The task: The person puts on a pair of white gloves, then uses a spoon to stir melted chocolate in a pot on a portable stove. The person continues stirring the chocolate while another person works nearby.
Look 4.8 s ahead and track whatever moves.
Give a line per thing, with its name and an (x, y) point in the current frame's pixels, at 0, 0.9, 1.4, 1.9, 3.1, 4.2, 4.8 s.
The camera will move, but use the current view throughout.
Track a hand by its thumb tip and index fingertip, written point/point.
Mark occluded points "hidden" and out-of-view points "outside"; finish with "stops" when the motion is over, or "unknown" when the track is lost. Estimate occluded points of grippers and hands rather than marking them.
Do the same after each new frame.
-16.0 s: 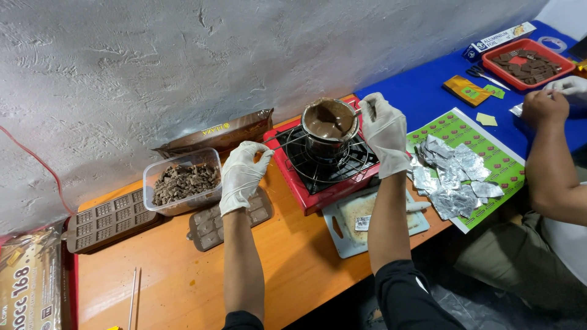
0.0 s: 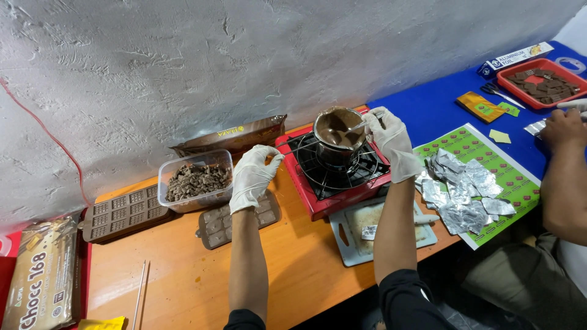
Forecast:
metal spoon: (359, 126) (370, 101) (373, 96) (363, 119) (370, 102) (363, 117) (359, 120)
right hand: (365, 114)/(363, 118) (409, 101)/(402, 99) (410, 102)/(404, 100) (377, 111)/(374, 112) (408, 100)/(401, 97) (377, 109)/(373, 109) (388, 104)/(382, 108)

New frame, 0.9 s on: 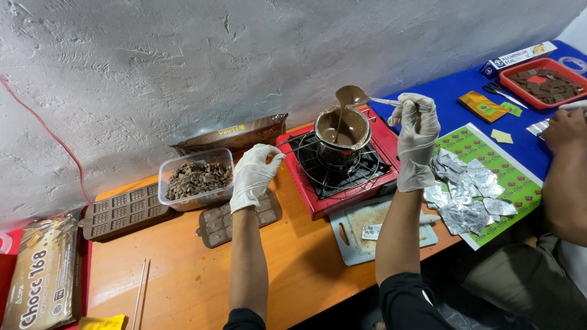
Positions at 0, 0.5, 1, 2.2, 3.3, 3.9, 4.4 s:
metal spoon: (371, 99) (375, 94) (364, 118) (372, 100) (364, 115) (360, 119) (370, 101)
right hand: (411, 99)/(404, 98) (412, 101)/(406, 99) (379, 110)/(375, 110) (411, 98)/(403, 96) (378, 107)/(374, 108) (389, 103)/(383, 107) (407, 97)/(401, 95)

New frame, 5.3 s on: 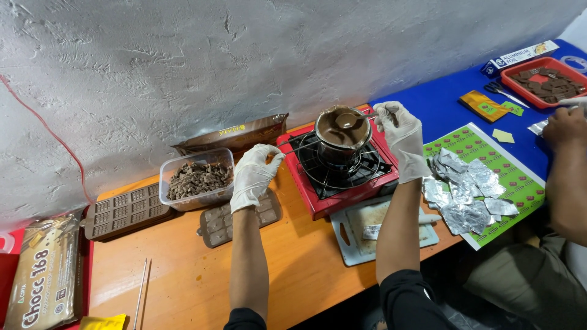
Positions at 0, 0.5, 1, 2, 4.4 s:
metal spoon: (364, 116) (365, 127) (368, 102) (367, 101) (373, 97)
right hand: (380, 107)/(376, 109) (384, 111)/(378, 114) (405, 97)/(397, 97) (399, 100)/(394, 98) (407, 97)/(400, 95)

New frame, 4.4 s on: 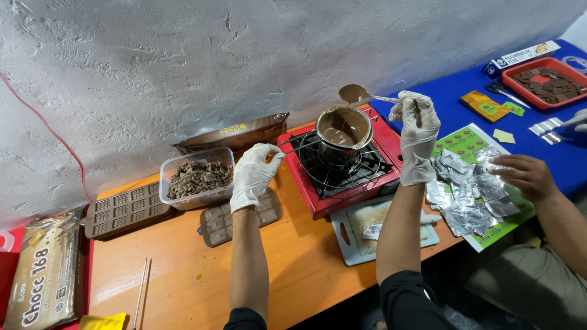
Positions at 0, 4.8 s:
metal spoon: (374, 97) (368, 117)
right hand: (409, 97)/(402, 95) (385, 108)/(382, 108)

